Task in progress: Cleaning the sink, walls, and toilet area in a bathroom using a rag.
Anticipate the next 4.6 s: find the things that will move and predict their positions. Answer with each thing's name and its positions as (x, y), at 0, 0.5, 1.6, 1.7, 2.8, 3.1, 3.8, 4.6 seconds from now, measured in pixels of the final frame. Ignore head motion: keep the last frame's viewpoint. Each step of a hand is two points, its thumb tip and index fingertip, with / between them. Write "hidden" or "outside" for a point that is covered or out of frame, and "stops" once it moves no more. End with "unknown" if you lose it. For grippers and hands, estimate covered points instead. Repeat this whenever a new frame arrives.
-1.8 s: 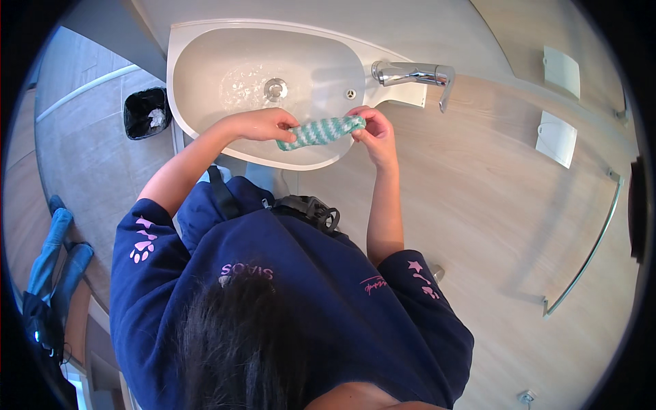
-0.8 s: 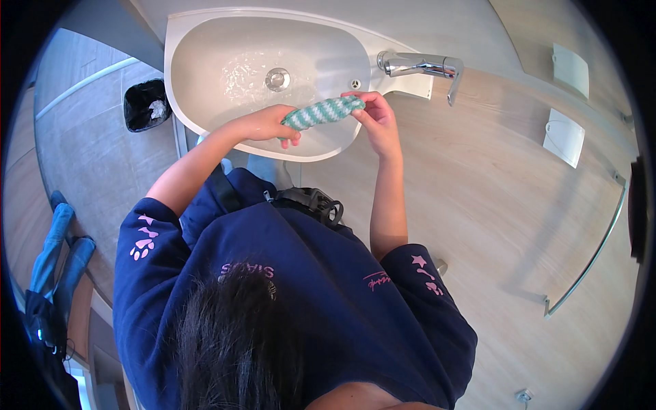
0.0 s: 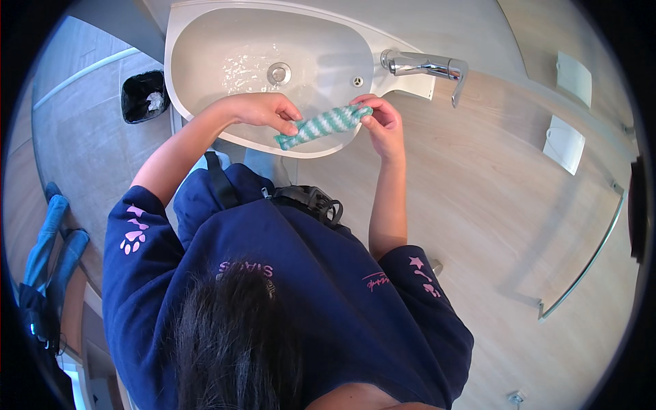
green and white striped rag: (324, 126) (330, 125) (305, 107) (304, 105) (337, 112) (336, 118) (337, 121) (318, 108)
left hand: (294, 134)/(303, 132) (302, 161)/(314, 144) (272, 103)/(281, 95) (276, 115)/(279, 102) (317, 140)/(332, 140) (313, 119)/(334, 135) (324, 151)/(325, 153) (288, 108)/(282, 101)
right hand: (360, 119)/(360, 109) (360, 115)/(360, 106) (327, 99)/(317, 95) (330, 94)/(318, 92) (348, 78)/(359, 63) (349, 81)/(363, 62) (348, 85)/(360, 81) (325, 119)/(340, 117)

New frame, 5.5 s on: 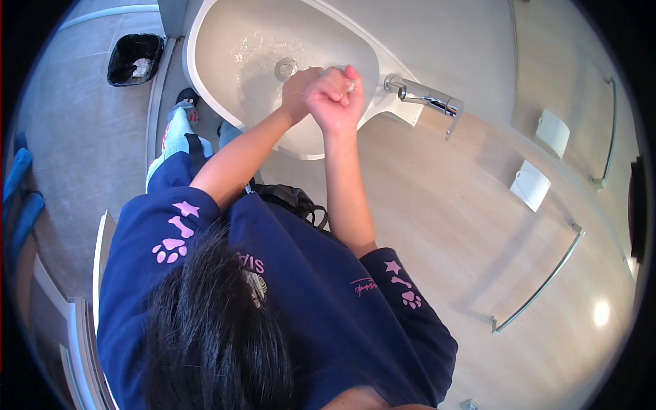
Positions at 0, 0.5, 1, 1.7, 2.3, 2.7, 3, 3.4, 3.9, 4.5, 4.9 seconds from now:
green and white striped rag: (335, 100) (343, 93) (346, 77) (342, 88) (341, 92) (341, 88) (329, 106) (322, 108) (335, 106) (353, 103) (368, 102)
left hand: (331, 88)/(327, 87) (334, 103)/(332, 88) (350, 64)/(355, 83) (335, 103)/(332, 98) (325, 97)/(321, 92) (352, 95)/(341, 105) (350, 113)/(337, 114) (347, 112)/(338, 113) (325, 119)/(320, 115) (323, 120)/(327, 116) (373, 88)/(370, 76)
right hand: (354, 70)/(353, 90) (358, 87)/(345, 100) (389, 63)/(367, 41) (355, 53)/(361, 73) (357, 75)/(352, 79) (349, 89)/(360, 64) (339, 92)/(335, 76) (342, 93)/(336, 83) (332, 108)/(337, 101) (308, 132)/(325, 138) (364, 55)/(373, 79)

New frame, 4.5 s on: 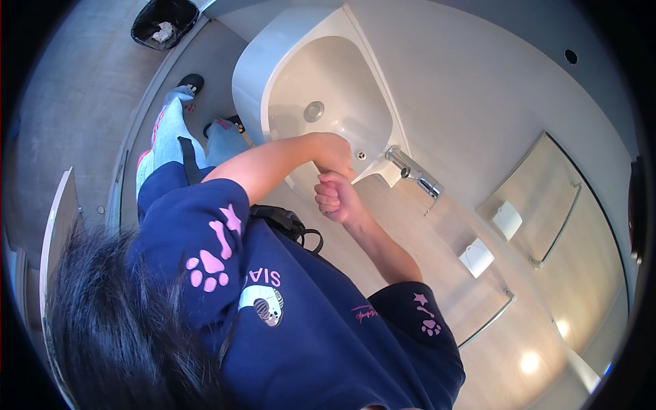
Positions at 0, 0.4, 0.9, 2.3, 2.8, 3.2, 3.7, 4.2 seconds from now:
green and white striped rag: (370, 171) (383, 175) hidden (345, 161) (332, 156) (336, 147) (340, 136) (345, 126)
left hand: (330, 168)/(335, 166) (387, 161)/(389, 151) (354, 93)/(349, 102) (334, 183)/(325, 171) (320, 144)/(323, 145) (364, 149)/(366, 144) (362, 111)/(358, 115) (349, 131)/(340, 135)
right hand: (319, 177)/(332, 187) (401, 143)/(399, 164) (387, 105)/(384, 113) (347, 167)/(347, 154) (322, 165)/(329, 168) (380, 148)/(375, 168) (360, 106)/(353, 121) (368, 120)/(372, 124)

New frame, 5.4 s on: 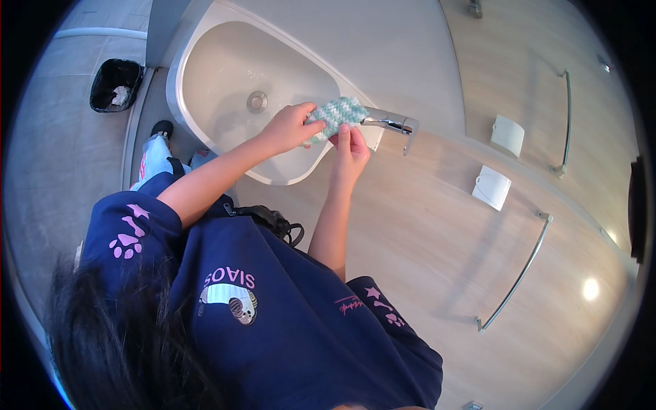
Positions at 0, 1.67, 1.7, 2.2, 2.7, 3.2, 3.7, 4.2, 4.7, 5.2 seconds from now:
green and white striped rag: (336, 116) (318, 41) (318, 42) (331, 50) (324, 156) (317, 200) (348, 232) (332, 272) (352, 313) (439, 314)
left hand: (319, 129)/(314, 123) (252, 97)/(252, 92) (249, 97)/(250, 92) (250, 96)/(252, 91) (322, 130)/(333, 134) (336, 181)/(351, 188) (393, 250)/(409, 234) (375, 284)/(382, 274) (367, 305)/(375, 291) (364, 238)/(371, 231)
right hand: (347, 124)/(339, 121) (311, 37)/(312, 36) (314, 39)/(315, 37) (350, 48)/(339, 39) (387, 184)/(386, 161) (377, 209)/(374, 182) (361, 225)/(375, 206) (364, 243)/(382, 252) (367, 316)/(372, 308) (442, 301)/(441, 319)

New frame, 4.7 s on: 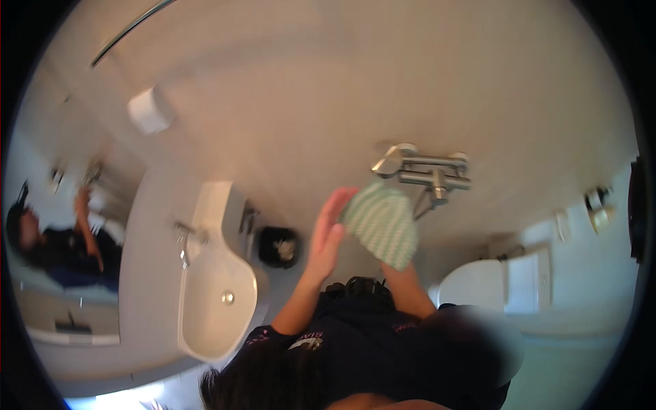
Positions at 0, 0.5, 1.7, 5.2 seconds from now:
green and white striped rag: (382, 223) (389, 13) hidden hidden
left hand: (340, 225)/(337, 193) (270, 227)/(267, 212) (328, 88)/(323, 64) (531, 19)/outside
right hand: (397, 186)/(389, 172) (358, 21)/(400, 3) unknown

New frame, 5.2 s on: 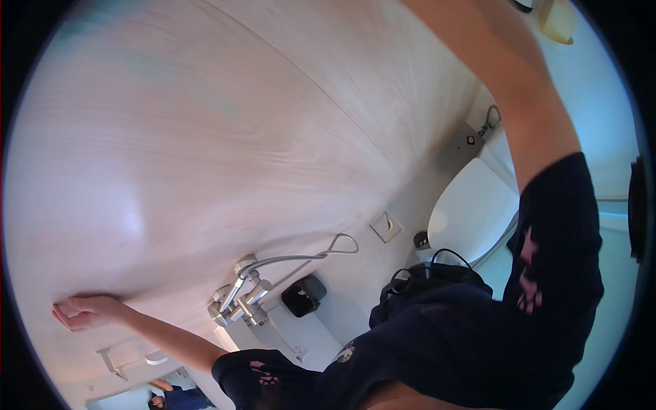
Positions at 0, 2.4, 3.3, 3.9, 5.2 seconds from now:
green and white striped rag: hidden (249, 296) (271, 265) (520, 245) (463, 206)
left hand: (68, 302)/(56, 309) (229, 375)/(221, 370) (244, 347)/(236, 341) (320, 254)/(317, 247) (292, 206)/(274, 199)
right hand: (168, 46)/(124, 7) (250, 302)/(236, 296) (276, 269)/(266, 259) (535, 256)/(529, 241) (464, 212)/(461, 204)

